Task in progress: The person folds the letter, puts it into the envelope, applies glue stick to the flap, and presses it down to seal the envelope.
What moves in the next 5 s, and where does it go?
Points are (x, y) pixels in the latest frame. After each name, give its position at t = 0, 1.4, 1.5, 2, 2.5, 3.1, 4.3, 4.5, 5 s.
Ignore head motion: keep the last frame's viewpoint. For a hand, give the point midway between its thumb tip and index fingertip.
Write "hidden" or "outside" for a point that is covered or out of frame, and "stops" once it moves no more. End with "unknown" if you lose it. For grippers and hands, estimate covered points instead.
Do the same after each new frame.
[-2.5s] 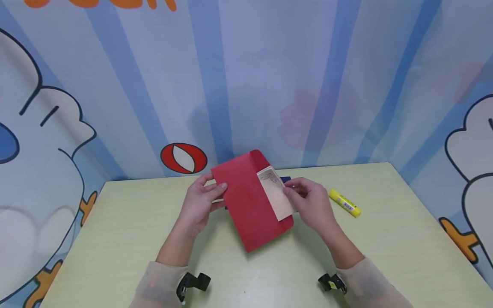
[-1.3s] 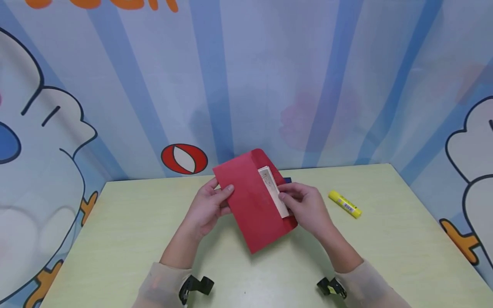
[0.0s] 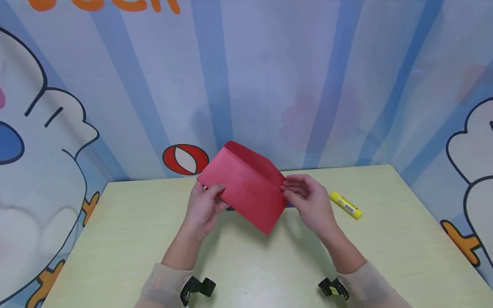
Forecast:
red envelope: (246, 187) (254, 196) (255, 199) (258, 221) (262, 232) stops
yellow glue stick: (347, 205) (347, 205) (347, 205) (347, 205) (347, 205) (347, 205) (342, 202) (341, 202) (329, 195)
yellow glue stick cap: (334, 196) (334, 196) (334, 196) (334, 196) (334, 196) (334, 196) (334, 197) (334, 197) (321, 183)
left hand: (223, 174) (219, 183) (220, 187) (222, 211) (225, 224) (227, 228) (225, 189) (225, 190) (229, 190)
right hand: (281, 183) (289, 187) (290, 188) (289, 204) (291, 217) (292, 220) (332, 196) (332, 198) (317, 187)

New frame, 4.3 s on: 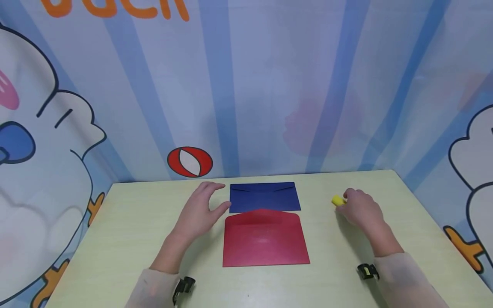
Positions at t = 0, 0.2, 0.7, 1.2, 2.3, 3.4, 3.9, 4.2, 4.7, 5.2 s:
yellow glue stick: (344, 206) (344, 206) (332, 198) (297, 196) (261, 209) (255, 208) stops
yellow glue stick cap: (337, 201) (337, 201) (324, 187) (300, 180) (276, 203) (270, 205) stops
left hand: (228, 192) (229, 192) (233, 193) (247, 196) (260, 208) (254, 208) stops
right hand: (334, 200) (334, 202) (319, 190) (294, 184) (266, 201) stops

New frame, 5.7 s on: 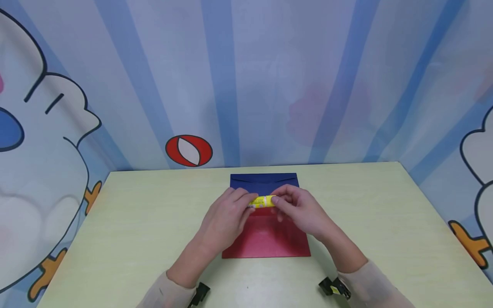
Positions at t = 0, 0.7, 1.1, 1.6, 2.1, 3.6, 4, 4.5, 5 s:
yellow glue stick: (257, 203) (257, 202) (257, 201) (257, 202) (257, 202) (252, 197) (251, 198) (252, 198) (247, 195)
yellow glue stick cap: (272, 201) (271, 200) (272, 200) (272, 202) (272, 200) (291, 186) (322, 187) (344, 199) (345, 199)
left hand: (254, 201) (254, 201) (253, 201) (254, 201) (253, 201) (251, 197) (252, 197) (252, 195) (249, 190)
right hand: (269, 196) (268, 196) (268, 197) (269, 197) (268, 195) (286, 184) (314, 185) (333, 194) (335, 191)

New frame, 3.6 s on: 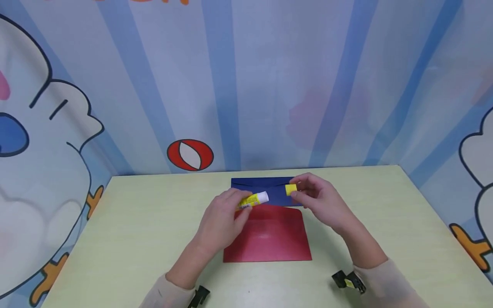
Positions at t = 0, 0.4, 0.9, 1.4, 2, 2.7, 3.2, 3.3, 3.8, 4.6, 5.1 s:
yellow glue stick: (253, 200) (252, 201) (253, 201) (248, 198) stops
yellow glue stick cap: (291, 189) (323, 190) (344, 202) stops
left hand: (252, 200) (253, 200) (252, 198) (249, 193) (245, 190) stops
right hand: (286, 187) (314, 189) (334, 197) (336, 194) (274, 194) (256, 202) stops

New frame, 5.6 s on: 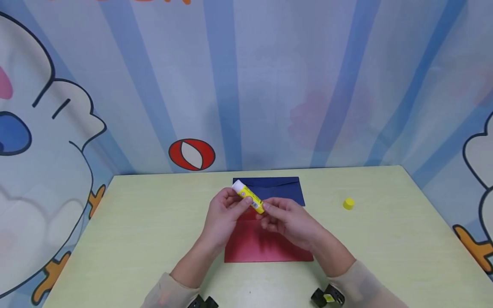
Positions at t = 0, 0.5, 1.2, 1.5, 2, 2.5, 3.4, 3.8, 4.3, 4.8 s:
yellow glue stick: (249, 197) (250, 195) (249, 195) (249, 196) (251, 196) (257, 191) (276, 190) (286, 205) (285, 210) (285, 214)
left hand: (248, 192) (247, 191) (247, 192) (247, 191) (249, 192) (250, 191) (238, 223) (235, 231) stops
right hand: (258, 203) (256, 204) (257, 204) (256, 204) (257, 199) (261, 194) (280, 193) (289, 205) (288, 209) (283, 211)

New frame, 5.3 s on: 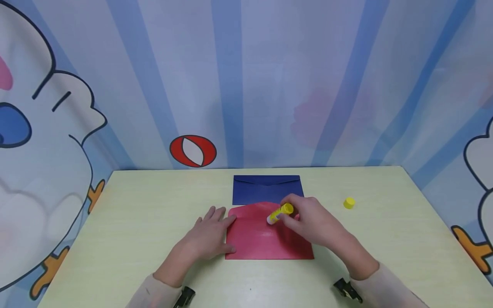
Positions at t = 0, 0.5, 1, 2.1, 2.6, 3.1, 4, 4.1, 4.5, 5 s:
yellow glue stick: (280, 214) (282, 218) (261, 221) (265, 218) (280, 223) (273, 218) (282, 219) (278, 219) (261, 222) (287, 213)
right hand: (277, 209) (276, 211) (256, 215) (260, 214) (273, 220) (267, 216) (276, 216) (272, 216) (257, 218) (283, 208)

